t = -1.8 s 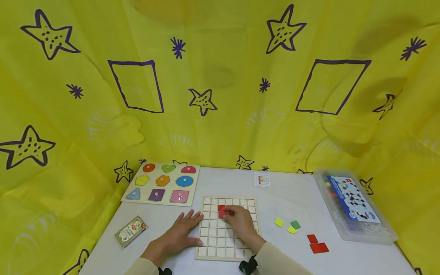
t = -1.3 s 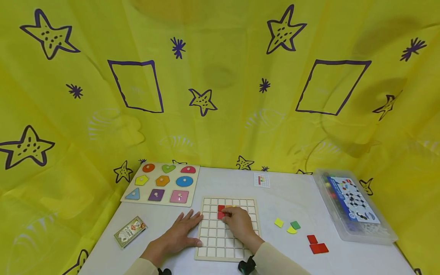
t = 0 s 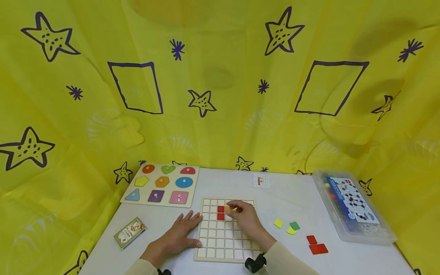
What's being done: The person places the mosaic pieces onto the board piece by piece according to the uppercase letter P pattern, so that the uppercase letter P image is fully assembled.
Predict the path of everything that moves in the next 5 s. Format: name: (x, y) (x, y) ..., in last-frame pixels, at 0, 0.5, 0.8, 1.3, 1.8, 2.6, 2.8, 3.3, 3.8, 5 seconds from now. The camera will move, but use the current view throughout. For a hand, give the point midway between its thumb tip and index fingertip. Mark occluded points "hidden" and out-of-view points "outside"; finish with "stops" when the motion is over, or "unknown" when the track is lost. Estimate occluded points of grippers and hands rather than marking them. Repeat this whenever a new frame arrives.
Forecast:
red square mosaic tile: (311, 240) (311, 240) (311, 240) (311, 240) (309, 237) (305, 229) (305, 229) (306, 223) (299, 212) (251, 203)
right hand: (230, 209) (257, 209) (278, 212) (312, 231) (311, 234) (310, 229) (310, 229) (311, 224) (305, 213) (256, 204)

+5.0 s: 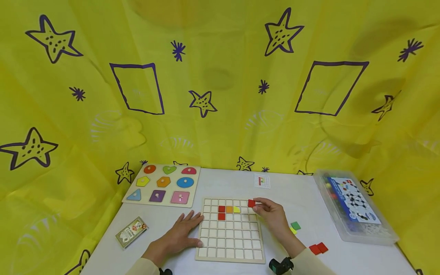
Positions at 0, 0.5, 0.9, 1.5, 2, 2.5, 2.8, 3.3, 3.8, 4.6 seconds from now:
red square mosaic tile: (252, 203) (233, 209) (226, 217) (223, 222) stops
right hand: (257, 204) (238, 210) (230, 217) (226, 223) (225, 226) (225, 225) (226, 223) (231, 219) (266, 214) (322, 244)

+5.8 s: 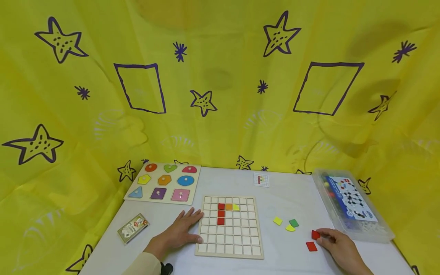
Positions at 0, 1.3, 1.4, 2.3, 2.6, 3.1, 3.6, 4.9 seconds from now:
red square mosaic tile: (316, 235) (290, 207) (286, 205) (261, 199) (254, 201) (242, 206) (228, 218) (221, 229)
right hand: (320, 237) (296, 208) (292, 206) (267, 199) (260, 201) (246, 207) (232, 218) (224, 230)

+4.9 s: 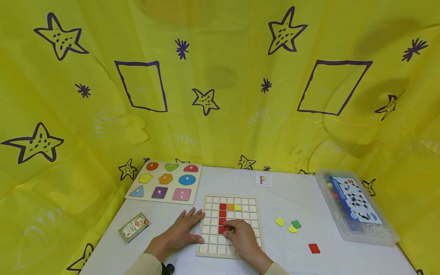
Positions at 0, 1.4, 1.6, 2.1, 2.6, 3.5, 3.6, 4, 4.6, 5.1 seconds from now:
red square mosaic tile: (314, 248) (314, 248) (314, 248) (314, 248) (313, 245) (312, 232) (311, 230) (307, 222) (297, 211) (285, 204)
right hand: (226, 231) (269, 217) (283, 219) (311, 237) (316, 247) (315, 234) (315, 231) (313, 223) (304, 212) (292, 204)

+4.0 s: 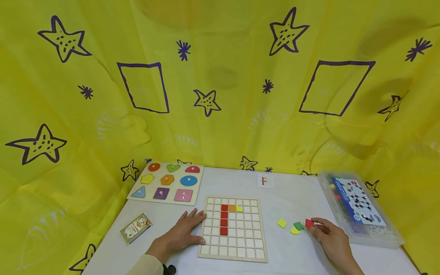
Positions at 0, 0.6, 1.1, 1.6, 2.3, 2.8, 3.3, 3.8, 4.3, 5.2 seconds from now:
red square mosaic tile: (309, 224) (300, 212) (287, 205) (273, 205) (250, 215) (234, 227) (225, 240) stops
right hand: (315, 225) (306, 214) (294, 206) (279, 207) (255, 216) (237, 229) (228, 241) (228, 243) (228, 240) (261, 220)

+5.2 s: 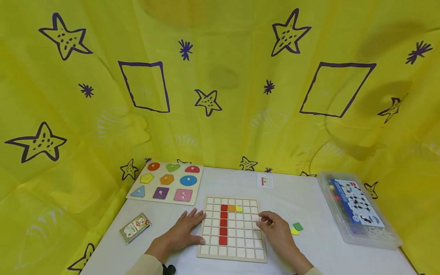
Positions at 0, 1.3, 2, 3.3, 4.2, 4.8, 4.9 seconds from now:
green square mosaic tile: (298, 227) (299, 224) (302, 220) (270, 203) (243, 206) (233, 221) (232, 222)
right hand: (261, 220) (304, 225) (307, 220) (277, 204) (248, 208) (237, 222) (236, 223)

